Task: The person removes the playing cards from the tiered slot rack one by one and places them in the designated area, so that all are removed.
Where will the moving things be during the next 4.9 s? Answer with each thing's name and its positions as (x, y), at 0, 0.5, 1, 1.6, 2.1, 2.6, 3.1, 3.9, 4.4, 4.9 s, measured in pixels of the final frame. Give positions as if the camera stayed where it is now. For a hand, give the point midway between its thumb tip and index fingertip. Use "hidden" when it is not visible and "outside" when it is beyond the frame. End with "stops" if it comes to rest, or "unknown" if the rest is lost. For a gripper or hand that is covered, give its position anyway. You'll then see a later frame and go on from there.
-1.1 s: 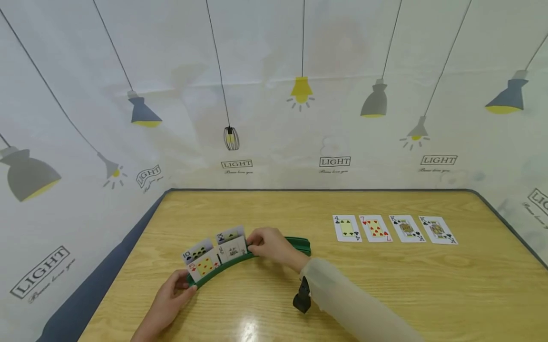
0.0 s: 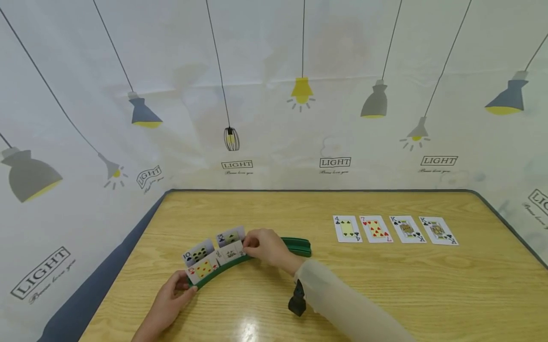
joker playing card: (231, 252) (236, 248) (251, 242) (291, 231) (331, 228) (352, 243) (356, 257) (355, 264) stops
right hand: (245, 246) (251, 243) (266, 236) (302, 227) (341, 225) (359, 234) (364, 248) (363, 259) stops

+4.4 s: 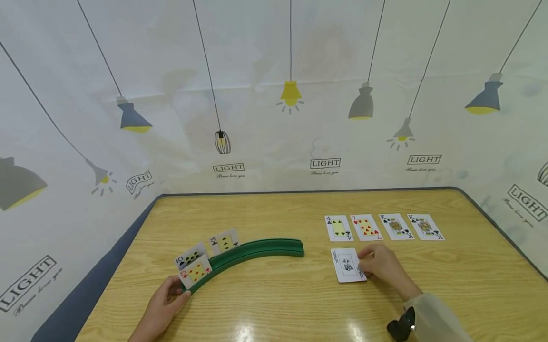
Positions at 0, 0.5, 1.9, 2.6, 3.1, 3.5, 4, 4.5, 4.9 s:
three of clubs playing card: (225, 241) (225, 241) (225, 241) (224, 243) (225, 241) (228, 237) (237, 230) (258, 218) (286, 211)
right hand: (356, 259) (355, 257) (252, 235) (240, 242) (240, 240) (243, 235) (251, 228) (273, 219) (298, 213)

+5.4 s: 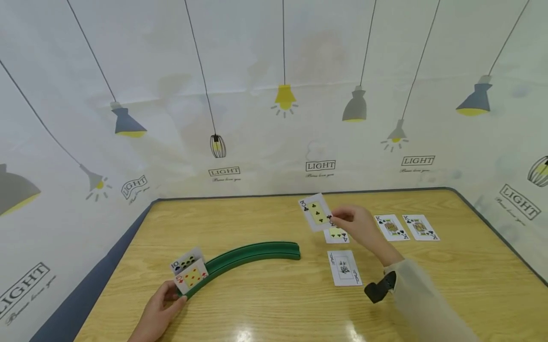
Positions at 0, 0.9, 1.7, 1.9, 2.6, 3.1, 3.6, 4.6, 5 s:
three of clubs playing card: (318, 213) (366, 233) (379, 260) (378, 263) stops
right hand: (327, 216) (374, 234) (386, 257) (386, 261) (386, 264) (387, 264) (372, 245) (266, 242) (235, 254)

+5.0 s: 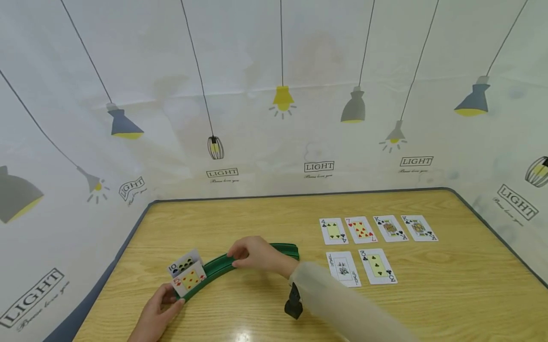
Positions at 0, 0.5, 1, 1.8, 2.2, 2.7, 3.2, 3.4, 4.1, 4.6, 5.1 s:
five of diamonds playing card: (189, 279) (189, 279) (190, 279) (191, 281) (191, 280) (197, 274) (209, 263) (217, 257) (253, 239) (281, 229) (312, 222)
right hand: (233, 256) (213, 263) (209, 265) (208, 269) (209, 269) (211, 263) (224, 252) (231, 246) (265, 233) (291, 224) (321, 219)

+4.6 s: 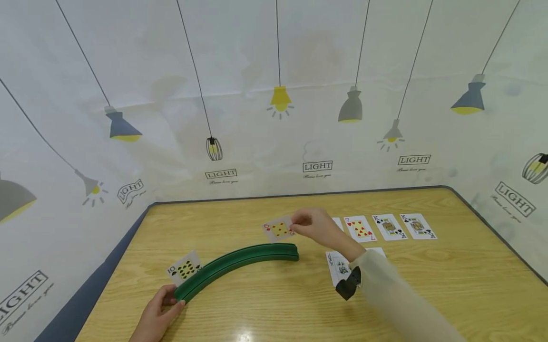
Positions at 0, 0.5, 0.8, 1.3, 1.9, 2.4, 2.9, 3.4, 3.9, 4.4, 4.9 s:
five of diamonds playing card: (280, 229) (311, 221) (333, 220) (377, 226) (405, 246) (409, 259) stops
right hand: (290, 224) (320, 218) (341, 215) (380, 220) (407, 237) (412, 251) (413, 252) (412, 255) (413, 250) (375, 229) (311, 229)

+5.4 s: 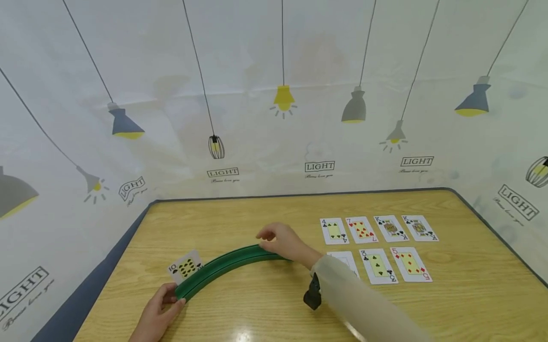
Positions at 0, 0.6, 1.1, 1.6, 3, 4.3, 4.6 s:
ten of spades playing card: (187, 267) (187, 267) (186, 268) (187, 268) (197, 252) (271, 211) (293, 208)
right hand: (260, 238) (217, 254) (206, 262) (202, 266) (216, 252) (284, 212) (304, 207)

